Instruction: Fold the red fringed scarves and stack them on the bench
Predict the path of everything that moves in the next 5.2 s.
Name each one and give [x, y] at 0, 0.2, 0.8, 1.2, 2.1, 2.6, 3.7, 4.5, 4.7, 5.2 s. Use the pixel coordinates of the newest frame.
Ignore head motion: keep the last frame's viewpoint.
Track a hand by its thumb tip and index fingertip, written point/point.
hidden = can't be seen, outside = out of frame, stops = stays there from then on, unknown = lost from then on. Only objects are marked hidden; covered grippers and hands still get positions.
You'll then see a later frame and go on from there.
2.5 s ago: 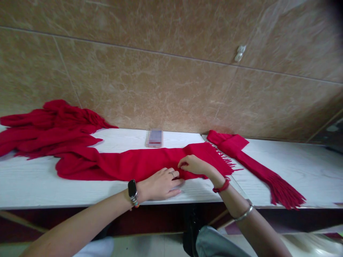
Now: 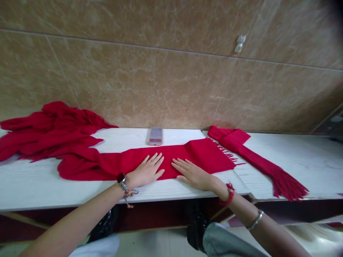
red fringed scarf: [155, 161] [156, 162] [155, 163] [149, 164] [144, 165] stops
left hand: [164, 171]/[164, 159] [164, 171]/[164, 159] [149, 166]/[148, 153] [132, 169]/[133, 158] [69, 154]/[79, 145] [80, 166]/[97, 149] [59, 169]/[74, 155] [83, 177]/[96, 173] [123, 176]/[134, 169] [110, 175]/[122, 174]
right hand: [176, 178]/[170, 165] [188, 165]/[182, 151] [179, 162]/[177, 149] [159, 174]/[155, 162] [162, 174]/[156, 166] [161, 175]/[156, 167] [160, 174]/[155, 165] [160, 173]/[156, 164] [158, 168]/[155, 158] [160, 173]/[155, 163]

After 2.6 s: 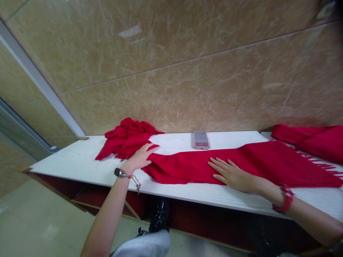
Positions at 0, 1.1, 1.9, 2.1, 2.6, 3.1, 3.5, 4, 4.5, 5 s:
left hand: [147, 162]/[156, 149] [135, 163]/[141, 153] [150, 170]/[157, 168] [179, 174]/[187, 168] [169, 171]/[177, 172] [166, 175]/[173, 177] [174, 170]/[177, 166] [183, 164]/[185, 157] [176, 153]/[175, 152] [189, 178]/[194, 168]
right hand: [214, 178]/[206, 169] [213, 177]/[205, 167] [213, 176]/[206, 166] [211, 170]/[205, 160] [213, 176]/[205, 166] [213, 176]/[205, 165] [212, 174]/[205, 166] [199, 167]/[198, 156] [201, 167]/[195, 158] [204, 166]/[197, 161]

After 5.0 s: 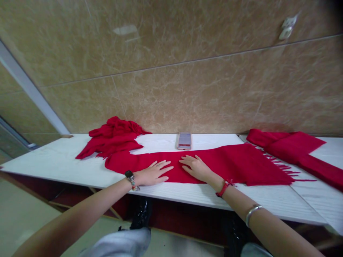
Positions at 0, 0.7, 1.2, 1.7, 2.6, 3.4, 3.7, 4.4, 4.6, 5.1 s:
left hand: [167, 179]/[174, 169] [165, 170]/[169, 168] [157, 173]/[171, 175] [168, 168]/[175, 169] [171, 164]/[176, 159] [168, 163]/[175, 161] [168, 165]/[175, 162] [169, 164]/[176, 160] [166, 167]/[173, 165] [164, 179]/[176, 171]
right hand: [183, 167]/[178, 162] [181, 168]/[179, 158] [187, 163]/[182, 162] [184, 167]/[179, 164] [173, 174]/[168, 171] [175, 164]/[171, 159] [175, 168]/[172, 165] [175, 179]/[172, 180] [173, 184]/[165, 178] [192, 172]/[189, 161]

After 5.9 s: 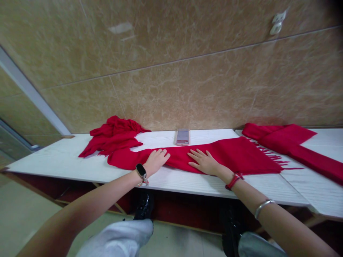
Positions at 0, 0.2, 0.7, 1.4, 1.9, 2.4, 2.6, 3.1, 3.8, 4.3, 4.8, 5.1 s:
left hand: [162, 158]/[167, 156] [155, 160]/[162, 159] [151, 148]/[161, 149] [148, 157]/[145, 157] [130, 143]/[124, 142] [123, 135]/[116, 136] [135, 142]/[135, 139] [156, 170]/[163, 167] [159, 173]/[165, 169] [177, 166]/[180, 164] [182, 168]/[184, 169] [182, 168]/[184, 171]
right hand: [189, 163]/[187, 154] [189, 163]/[187, 154] [190, 163]/[187, 154] [190, 163]/[187, 155] [189, 163]/[186, 154] [189, 163]/[187, 154] [189, 164]/[187, 155] [189, 163]/[187, 154] [191, 164]/[186, 153] [201, 170]/[192, 166] [208, 167]/[206, 169] [209, 167]/[210, 172]

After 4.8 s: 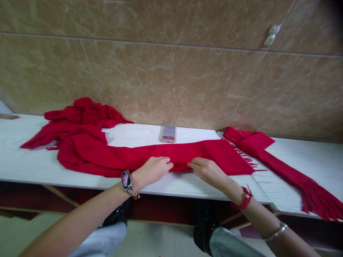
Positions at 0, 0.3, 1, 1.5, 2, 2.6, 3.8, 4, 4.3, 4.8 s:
red fringed scarf: [168, 155] [170, 155] [168, 156] [168, 156] [161, 161] [161, 161] [154, 158] [155, 160] [155, 160] [161, 162]
left hand: [166, 169]/[168, 169] [167, 169]/[169, 171] [164, 171]/[171, 173] [168, 176]/[169, 177] [149, 149]/[150, 147] [147, 144]/[151, 144] [115, 170]/[118, 173] [112, 178]/[117, 180] [133, 170]/[137, 166] [146, 175]/[151, 161]
right hand: [193, 168]/[191, 170] [195, 169]/[195, 173] [188, 173]/[183, 175] [188, 175]/[184, 178] [170, 171]/[163, 162] [168, 176]/[158, 172] [151, 176]/[153, 179] [153, 180]/[151, 181] [155, 184]/[147, 181] [170, 186]/[162, 171]

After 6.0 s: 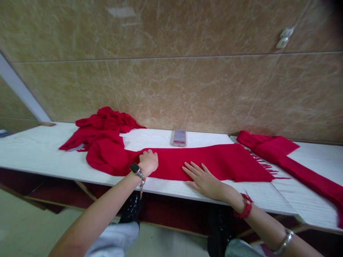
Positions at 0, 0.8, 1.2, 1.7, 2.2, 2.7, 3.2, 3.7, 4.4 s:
left hand: [156, 158]/[158, 157] [174, 162]/[172, 159] [166, 155]/[163, 151] [181, 164]/[178, 155] [173, 159]/[168, 151] [176, 173]/[176, 164] [172, 171]/[175, 172] [170, 173]/[174, 176] [163, 177]/[170, 178]
right hand: [186, 183]/[182, 168] [186, 182]/[182, 169] [186, 183]/[182, 168] [191, 172]/[188, 159] [191, 172]/[188, 160] [187, 181]/[182, 169] [191, 172]/[189, 174] [191, 175]/[191, 179] [185, 177]/[184, 180]

